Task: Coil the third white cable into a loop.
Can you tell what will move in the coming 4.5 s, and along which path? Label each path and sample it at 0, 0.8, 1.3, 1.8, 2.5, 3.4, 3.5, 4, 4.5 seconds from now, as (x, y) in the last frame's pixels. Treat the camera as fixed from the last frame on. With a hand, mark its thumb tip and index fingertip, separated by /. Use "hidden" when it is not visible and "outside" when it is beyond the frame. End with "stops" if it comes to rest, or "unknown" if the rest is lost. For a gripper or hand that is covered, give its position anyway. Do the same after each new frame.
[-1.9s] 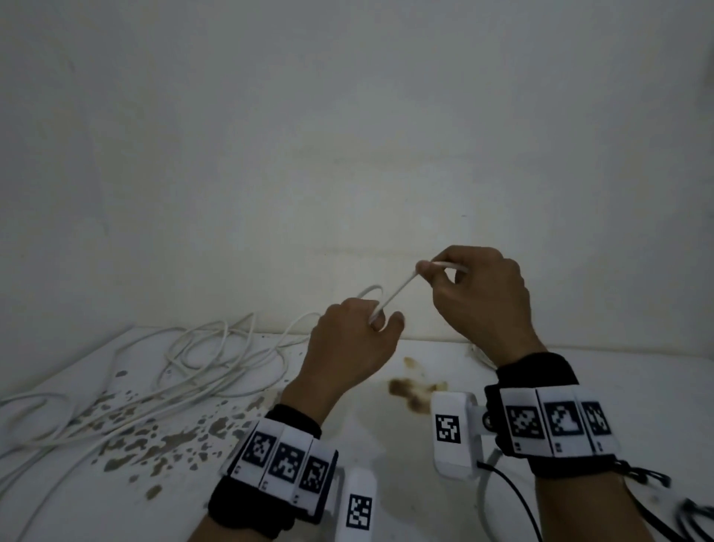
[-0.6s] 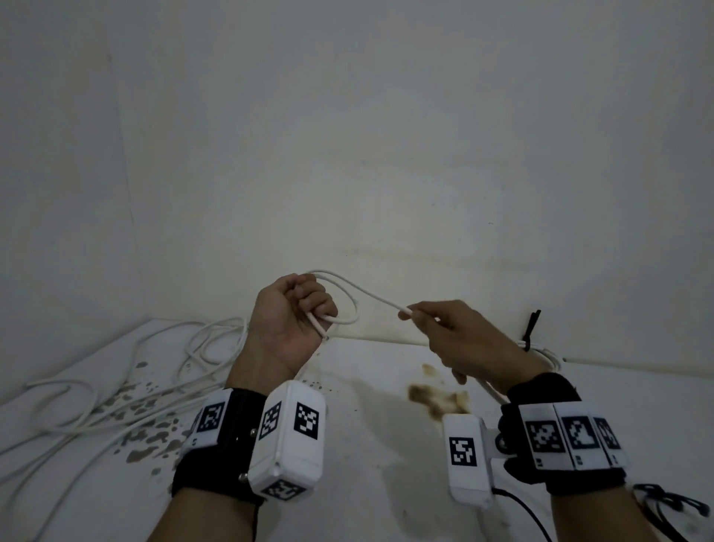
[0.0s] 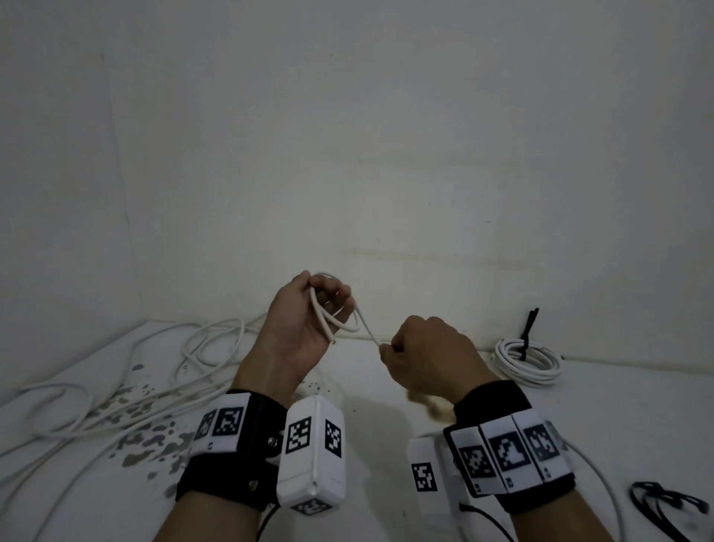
short white cable: (339, 310) (341, 326) (352, 334) (363, 335) (380, 348) (382, 339) (384, 341) (391, 336) (389, 339)
left hand: (310, 273)/(320, 283) (315, 275)/(333, 286) (353, 282)/(363, 305) (375, 301)/(385, 329) (379, 308)/(372, 322) (369, 280)/(344, 317) (368, 278)/(351, 317) (379, 279)/(364, 317) (380, 294)/(377, 312)
right hand: (382, 341)/(406, 357) (368, 374)/(365, 358) (370, 339)/(365, 353) (369, 335)/(385, 330) (373, 310)/(390, 314) (397, 292)/(403, 324) (398, 293)/(404, 323) (407, 290)/(414, 319) (405, 293)/(413, 321)

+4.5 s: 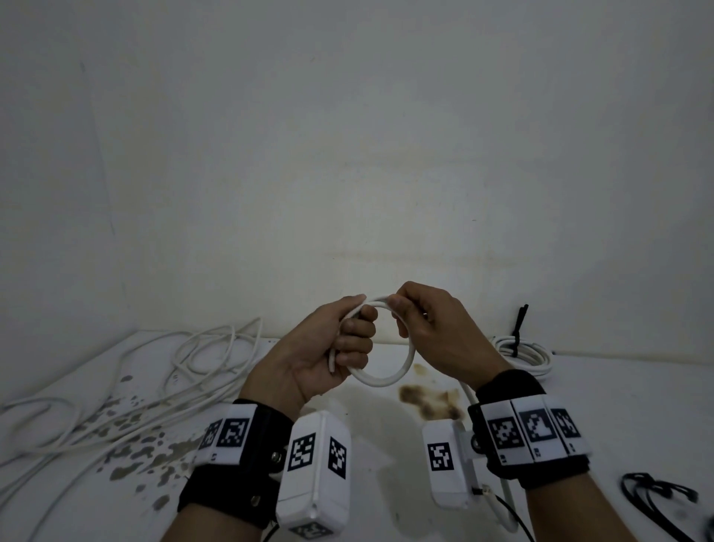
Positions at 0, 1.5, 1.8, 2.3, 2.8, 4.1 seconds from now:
short white cable: (377, 341) (323, 303) (326, 304) (338, 352) (352, 379) (358, 337)
left hand: (366, 296)/(364, 314) (271, 270)/(290, 284) (277, 269)/(296, 286) (332, 271)/(355, 307) (372, 301)/(391, 358) (348, 279)/(330, 309)
right hand: (392, 294)/(400, 322) (387, 351)/(360, 338) (373, 350)/(362, 340) (352, 368)/(341, 355) (370, 376)/(371, 343) (382, 286)/(386, 306)

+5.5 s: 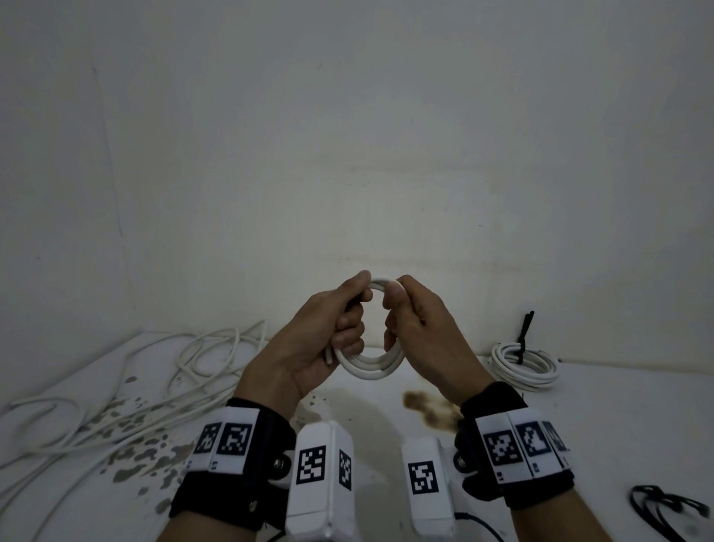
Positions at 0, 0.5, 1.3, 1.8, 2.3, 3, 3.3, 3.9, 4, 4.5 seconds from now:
short white cable: (373, 332) (364, 339) (362, 339) (363, 331) (359, 321) (358, 327) (354, 337) (361, 347) (365, 338) (364, 336)
left hand: (365, 268)/(368, 299) (360, 280)/(349, 309) (360, 279)/(342, 312) (345, 266)/(348, 306) (337, 264)/(341, 300) (353, 271)/(333, 307) (336, 268)/(341, 315) (366, 282)/(349, 320) (356, 273)/(337, 306) (357, 277)/(343, 303)
right hand: (391, 281)/(386, 312) (396, 285)/(384, 305) (397, 336)/(395, 326) (374, 333)/(389, 322) (368, 311)/(383, 300) (377, 295)/(387, 302) (399, 299)/(393, 294) (377, 297)/(392, 332) (378, 288)/(385, 319) (389, 284)/(391, 326)

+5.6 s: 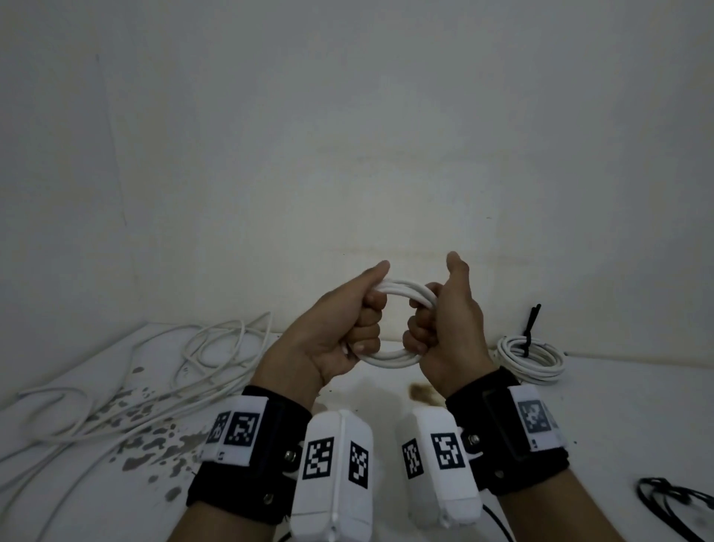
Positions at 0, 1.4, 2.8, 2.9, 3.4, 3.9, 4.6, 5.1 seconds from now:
short white cable: (394, 324) (408, 310) (412, 312) (407, 313) (402, 315) (402, 315) (390, 343) (399, 335)
left hand: (384, 263)/(365, 301) (378, 292)/(399, 312) (372, 273)/(397, 310) (365, 275)/(396, 307) (367, 289)/(370, 300) (364, 291)/(392, 303) (394, 270)/(393, 307) (384, 263)/(402, 308)
right hand: (445, 255)/(428, 302) (433, 252)/(440, 287) (439, 258)/(425, 293) (434, 260)/(426, 297) (439, 255)/(426, 302) (429, 268)/(421, 303) (398, 275)/(401, 312) (436, 277)/(422, 300)

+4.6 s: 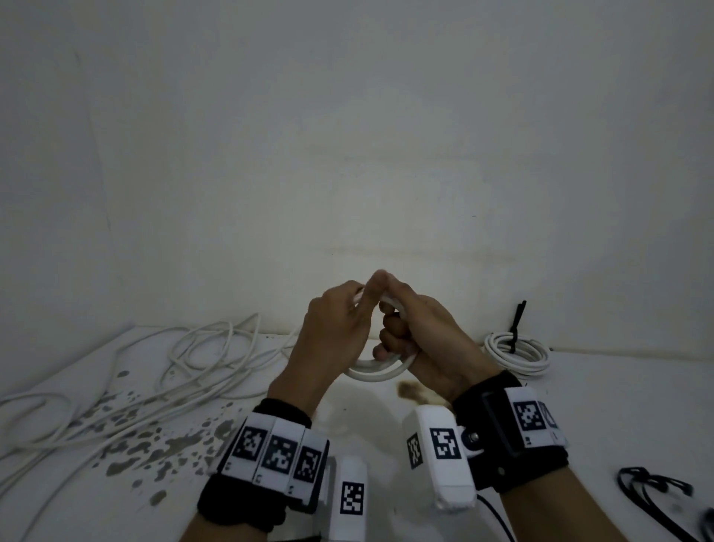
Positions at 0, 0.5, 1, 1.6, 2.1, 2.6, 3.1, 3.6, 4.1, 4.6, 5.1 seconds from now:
short white cable: (375, 341) (384, 333) (378, 320) (360, 309) (355, 325) (380, 321) (369, 337) (367, 335) (367, 332) (374, 323) (372, 321)
left hand: (378, 268)/(379, 305) (369, 262)/(387, 306) (361, 283)/(381, 296) (324, 272)/(328, 289) (335, 277)/(357, 292) (376, 258)/(380, 303) (365, 272)/(357, 306) (362, 261)/(355, 306) (364, 258)/(364, 306) (363, 253)/(372, 303) (363, 248)/(368, 303)
right hand: (383, 274)/(385, 311) (420, 275)/(407, 298) (393, 292)/(387, 274) (417, 270)/(422, 300) (361, 286)/(361, 324) (398, 265)/(393, 301) (392, 286)/(382, 305) (387, 323)/(377, 315) (379, 321)/(379, 307) (376, 310)/(392, 296) (383, 301)/(393, 297)

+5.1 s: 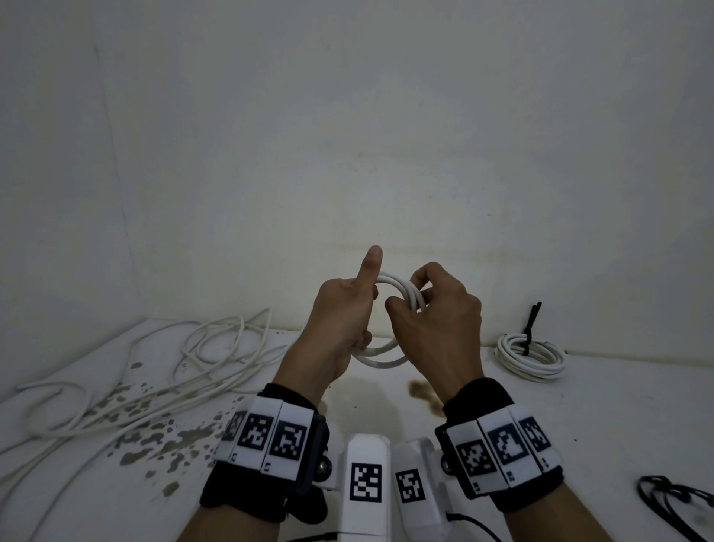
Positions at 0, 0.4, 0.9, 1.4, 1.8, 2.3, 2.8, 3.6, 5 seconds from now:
short white cable: (387, 318) (390, 317) (379, 323) (380, 320) (381, 327) (373, 319) (374, 315) (399, 305) (407, 314)
left hand: (379, 243)/(383, 300) (383, 241)/(387, 290) (366, 245)/(360, 297) (364, 242)/(355, 294) (383, 269)/(369, 302) (374, 264)/(359, 293) (374, 262)/(359, 286) (386, 253)/(371, 295) (397, 296)/(390, 317)
right hand: (398, 298)/(409, 295) (398, 298)/(413, 290) (383, 301)/(399, 309) (414, 309)/(394, 304) (421, 290)/(409, 289) (433, 290)/(421, 294) (380, 296)/(372, 303) (419, 260)/(424, 293) (430, 266)/(444, 297)

